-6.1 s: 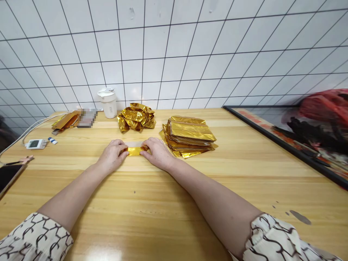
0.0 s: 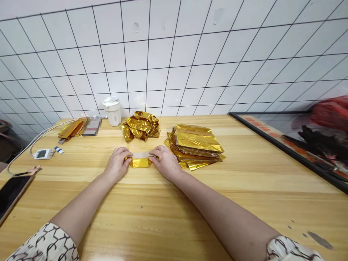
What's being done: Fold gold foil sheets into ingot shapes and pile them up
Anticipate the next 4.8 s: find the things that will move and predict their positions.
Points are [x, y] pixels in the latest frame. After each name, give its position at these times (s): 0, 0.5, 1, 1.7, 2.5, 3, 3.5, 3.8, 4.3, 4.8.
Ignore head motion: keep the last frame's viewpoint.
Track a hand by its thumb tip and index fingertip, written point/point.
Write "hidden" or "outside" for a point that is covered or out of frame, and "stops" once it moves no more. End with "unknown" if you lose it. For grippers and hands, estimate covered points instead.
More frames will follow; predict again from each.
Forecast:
left hand: [128, 158]/[133, 156] [127, 158]/[128, 155] [127, 158]/[129, 158] [128, 158]/[133, 160] [140, 169]/[145, 165] [140, 169]/[145, 165] [139, 169]/[144, 165] [140, 169]/[143, 167] [138, 166]/[137, 168] [133, 161]/[131, 166]
right hand: [150, 156]/[147, 154] [150, 156]/[148, 153] [152, 157]/[150, 157] [150, 157]/[147, 160] [144, 166]/[141, 160] [142, 169]/[139, 160] [142, 169]/[141, 161] [142, 168]/[143, 162] [145, 165]/[147, 162] [147, 164]/[150, 162]

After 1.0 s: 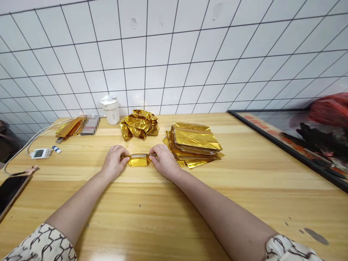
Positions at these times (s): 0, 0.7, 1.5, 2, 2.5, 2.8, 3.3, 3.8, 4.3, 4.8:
left hand: [126, 157]/[127, 157] [126, 156]/[131, 159] [139, 167]/[143, 163] [138, 168]/[144, 163] [138, 168]/[143, 164] [138, 167]/[141, 166] [137, 164]/[136, 166] [131, 160]/[129, 165] [126, 156]/[125, 162] [124, 158]/[126, 157]
right hand: [151, 155]/[148, 155] [149, 156]/[146, 158] [142, 164]/[139, 159] [140, 167]/[138, 159] [140, 167]/[139, 159] [141, 167]/[141, 160] [143, 164]/[145, 160] [146, 162]/[148, 160] [151, 157]/[152, 160] [152, 158]/[152, 158]

